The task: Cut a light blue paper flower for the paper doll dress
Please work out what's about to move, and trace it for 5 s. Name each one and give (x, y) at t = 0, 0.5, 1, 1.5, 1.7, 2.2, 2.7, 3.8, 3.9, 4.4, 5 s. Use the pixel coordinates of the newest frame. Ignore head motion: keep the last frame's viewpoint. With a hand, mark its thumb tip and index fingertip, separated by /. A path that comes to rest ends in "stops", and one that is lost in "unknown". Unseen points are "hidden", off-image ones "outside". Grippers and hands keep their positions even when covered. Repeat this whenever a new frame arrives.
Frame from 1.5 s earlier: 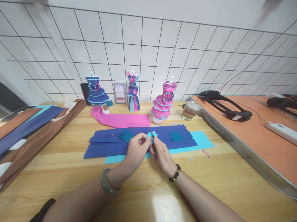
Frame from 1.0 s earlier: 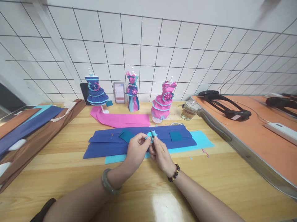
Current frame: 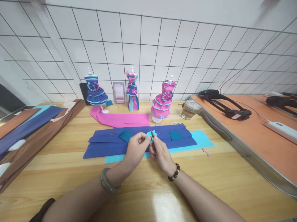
light blue paper flower: (151, 136) (152, 136) (152, 135) (152, 136) (152, 137) (150, 137) (150, 137) (148, 141) stops

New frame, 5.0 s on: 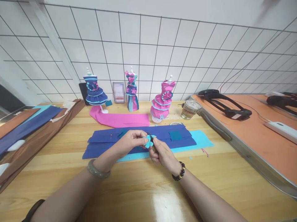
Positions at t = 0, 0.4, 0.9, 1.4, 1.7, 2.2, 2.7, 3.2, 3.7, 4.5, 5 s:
light blue paper flower: (149, 142) (149, 142) (147, 143) (145, 146) (143, 147) (142, 147) (141, 148) (139, 149) (136, 150) (146, 144) (147, 142)
yellow and black thread snips: (153, 143) (153, 143) (152, 143) (150, 147) (150, 146) (149, 147) (149, 148) (147, 149) (148, 148) (157, 138) (158, 136)
left hand: (149, 141)/(147, 144) (149, 141)/(146, 144) (148, 142)/(144, 145) (145, 146)/(143, 148) (145, 146)/(142, 149) (144, 147)/(141, 149) (143, 148)/(141, 150) (142, 150)/(144, 151) (139, 152)/(141, 153) (146, 141)/(146, 145) (147, 143)/(145, 145)
right hand: (154, 138)/(151, 152) (154, 139)/(151, 151) (153, 139)/(152, 152) (151, 142)/(152, 154) (151, 142)/(151, 155) (150, 143)/(152, 155) (150, 144)/(152, 157) (149, 145)/(153, 159) (152, 143)/(151, 156) (150, 141)/(151, 144) (153, 137)/(153, 142)

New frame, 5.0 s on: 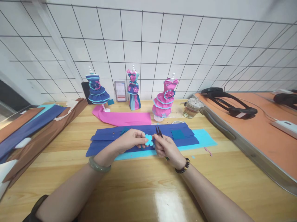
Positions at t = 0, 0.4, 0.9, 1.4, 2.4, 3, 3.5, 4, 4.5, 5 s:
light blue paper flower: (149, 140) (150, 139) (151, 137) (152, 137) (150, 138) (152, 136) stops
left hand: (149, 141)/(147, 144) (148, 139)/(147, 142) (152, 142)/(151, 144) (149, 141)/(151, 134) (150, 141)/(150, 138) (144, 139)/(152, 137) (145, 131)/(148, 126) (152, 135)/(151, 137) (152, 135)/(153, 135) (151, 135)/(151, 136)

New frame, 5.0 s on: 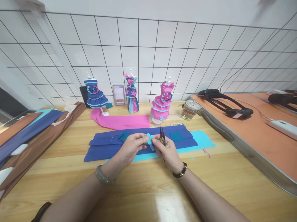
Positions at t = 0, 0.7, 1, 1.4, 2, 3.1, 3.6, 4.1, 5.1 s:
light blue paper flower: (150, 139) (150, 141) (147, 142) (146, 146) (145, 147) (141, 151) (141, 151) (138, 134) (150, 141)
yellow and black thread snips: (163, 138) (160, 137) (155, 145) (154, 147) (154, 150) (148, 149) (148, 149) (141, 180) (143, 175)
left hand: (150, 138)/(149, 139) (151, 140)/(150, 141) (149, 141)/(149, 142) (148, 145)/(147, 147) (147, 146)/(146, 148) (143, 151)/(144, 152) (144, 151)/(143, 152) (138, 132)/(138, 132) (150, 143)/(147, 144)
right hand: (153, 140)/(154, 140) (156, 137)/(154, 142) (157, 138)/(153, 150) (155, 141)/(154, 155) (153, 142)/(156, 157) (150, 147)/(154, 159) (151, 144)/(150, 156) (142, 170)/(150, 176) (150, 142)/(152, 150)

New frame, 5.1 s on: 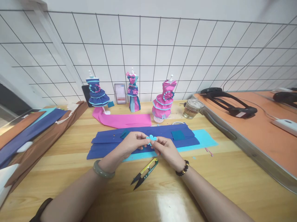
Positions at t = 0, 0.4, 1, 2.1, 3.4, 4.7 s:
light blue paper flower: (151, 139) (150, 143) (150, 143) (154, 140) (152, 139) (164, 129)
left hand: (152, 141)/(149, 142) (151, 139)/(149, 142) (152, 140)/(150, 142) (145, 139)/(154, 137) (151, 146)/(151, 142) (148, 141)/(148, 134)
right hand: (152, 140)/(153, 148) (150, 144)/(152, 151) (150, 143)/(153, 151) (154, 139)/(156, 144) (154, 138)/(155, 143) (166, 131)/(167, 131)

